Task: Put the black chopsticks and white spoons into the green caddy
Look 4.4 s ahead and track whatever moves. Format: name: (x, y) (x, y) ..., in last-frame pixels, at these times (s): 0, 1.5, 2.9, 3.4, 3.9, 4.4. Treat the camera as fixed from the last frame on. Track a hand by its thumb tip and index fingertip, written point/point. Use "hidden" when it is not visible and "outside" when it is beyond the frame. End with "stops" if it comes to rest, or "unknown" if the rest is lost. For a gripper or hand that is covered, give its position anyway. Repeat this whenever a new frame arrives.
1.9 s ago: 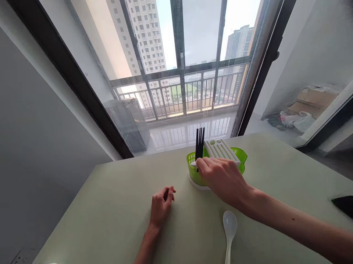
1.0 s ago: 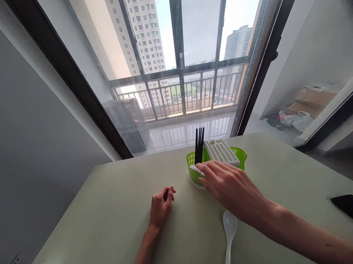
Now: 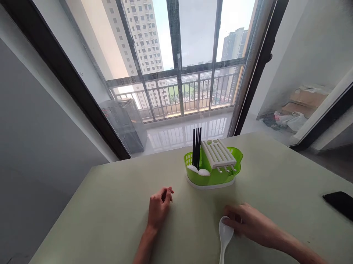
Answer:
green utensil caddy: (213, 166) (213, 166) (231, 159) (242, 153) (244, 149) (244, 149)
white spoon: (224, 238) hidden (224, 138) stops
right hand: (224, 216)/(229, 228) (185, 158)/(183, 157) (214, 136)/(219, 142) (227, 125)/(231, 134) (205, 179)/(212, 190) (206, 180)/(210, 192)

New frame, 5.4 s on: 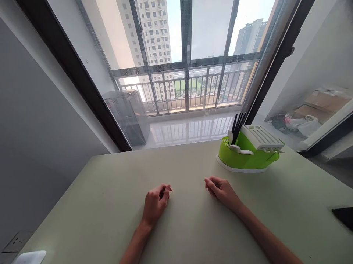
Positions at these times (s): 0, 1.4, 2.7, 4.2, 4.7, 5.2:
right hand: (205, 180)/(208, 191) (205, 179)/(208, 191) (205, 179)/(208, 191) (212, 178)/(215, 191) (280, 167)/(281, 184) unknown

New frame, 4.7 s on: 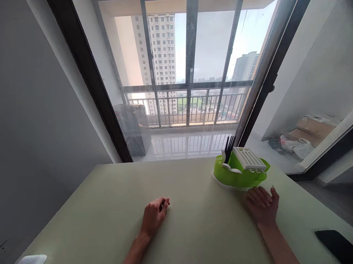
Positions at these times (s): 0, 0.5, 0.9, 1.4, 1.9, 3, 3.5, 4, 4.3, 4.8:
green utensil caddy: (241, 169) (241, 169) (241, 169) (241, 169) (238, 172) (205, 189) (205, 191) stops
white spoon: (223, 155) (223, 155) (223, 155) (223, 155) (223, 155) (223, 155) (223, 155) (198, 171) (182, 181) (183, 180)
white spoon: (227, 166) (227, 166) (227, 166) (227, 166) (227, 166) (227, 166) (227, 166) (227, 166) (185, 195) (184, 191)
white spoon: (236, 171) (236, 171) (236, 171) (236, 171) (236, 171) (236, 171) (236, 171) (236, 171) (196, 198) (195, 193)
left hand: (169, 199)/(169, 208) (169, 198)/(169, 207) (169, 198)/(169, 208) (169, 198)/(169, 207) (170, 198)/(169, 207) (168, 199)/(168, 203) (195, 218)/(173, 174) (195, 205)/(191, 174) (196, 203)/(196, 190) (198, 198)/(198, 192)

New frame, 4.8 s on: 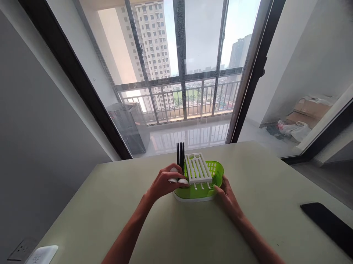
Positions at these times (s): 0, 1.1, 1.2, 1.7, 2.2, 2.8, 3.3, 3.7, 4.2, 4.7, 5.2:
bunch of black chopsticks: (180, 158) (180, 158) (180, 158) (180, 158) (180, 158) (180, 158) (180, 158) (180, 158) (180, 158) (180, 158) (176, 169)
white spoon: (174, 172) (124, 214) (111, 234) outside hidden hidden hidden hidden hidden hidden hidden
white spoon: (173, 180) (127, 211) (114, 230) (97, 254) (113, 250) (131, 246) (141, 241) (143, 242) (141, 246) stops
white spoon: (183, 182) (130, 209) (120, 227) (107, 249) (119, 245) (132, 240) (138, 232) (143, 211) (133, 233) stops
left hand: (188, 186)/(188, 181) (128, 188)/(128, 196) (125, 204)/(121, 214) (123, 221)/(105, 235) unknown

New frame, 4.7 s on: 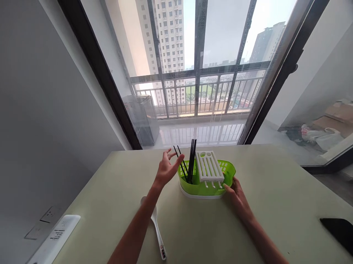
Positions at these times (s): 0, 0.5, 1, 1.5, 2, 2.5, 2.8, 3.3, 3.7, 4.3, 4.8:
green utensil caddy: (206, 177) (206, 177) (206, 177) (206, 177) (206, 177) (206, 177) (206, 177) (206, 177) (206, 173) (166, 164) (143, 165)
bunch of black chopsticks: (190, 162) (191, 162) (186, 158) (135, 178) (113, 228) (116, 232) (119, 230) stops
left hand: (182, 156)/(173, 149) (197, 151)/(196, 150) (186, 142)/(186, 142) (130, 153)/(130, 154) (133, 194)/(129, 198) (135, 201)/(128, 205) (136, 186)/(131, 183) (219, 195)/(212, 169) (222, 189)/(213, 166) (169, 166)/(167, 155) (143, 165)/(140, 154)

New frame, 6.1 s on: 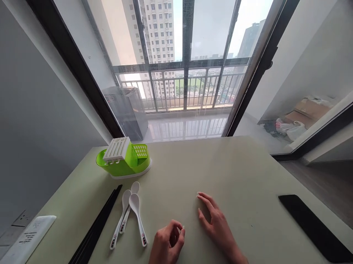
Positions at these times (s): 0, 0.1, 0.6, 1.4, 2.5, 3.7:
left hand: (185, 229)/(183, 237) (184, 229)/(182, 237) (181, 227)/(180, 234) (179, 223)/(179, 229) (185, 230)/(185, 236) (186, 241)/(186, 248)
right hand: (201, 211)/(196, 197) (201, 212)/(195, 199) (197, 215)/(191, 198) (191, 222)/(189, 201) (193, 224)/(189, 203) (194, 228)/(190, 208)

